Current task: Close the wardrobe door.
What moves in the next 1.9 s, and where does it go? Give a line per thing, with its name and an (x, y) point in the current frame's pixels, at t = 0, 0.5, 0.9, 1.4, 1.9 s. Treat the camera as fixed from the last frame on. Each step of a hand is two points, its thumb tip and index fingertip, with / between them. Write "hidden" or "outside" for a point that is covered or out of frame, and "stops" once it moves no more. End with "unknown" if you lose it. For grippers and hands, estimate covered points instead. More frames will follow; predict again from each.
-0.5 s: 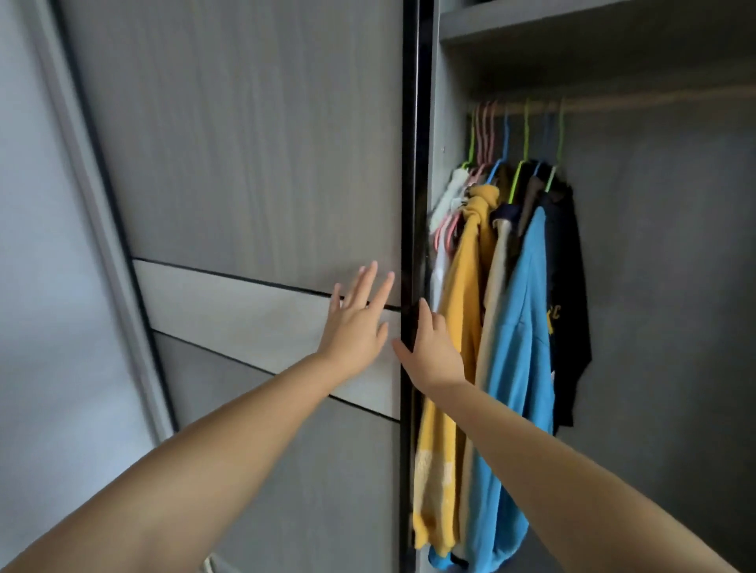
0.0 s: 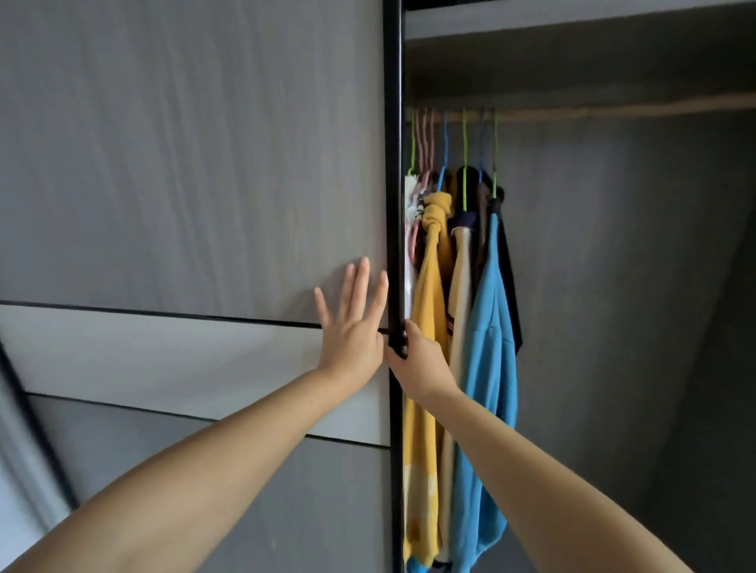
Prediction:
gray sliding wardrobe door with white stripe: (219, 331) (303, 333) (409, 325) (515, 336) (644, 345)
left hand: (369, 327)/(380, 270) (473, 335)/(514, 277) (486, 347)/(526, 281) (567, 377)/(617, 294) (668, 397)/(740, 308)
right hand: (385, 342)/(401, 317) (509, 359)/(525, 324) (655, 361)/(696, 313) (650, 355)/(752, 302) outside

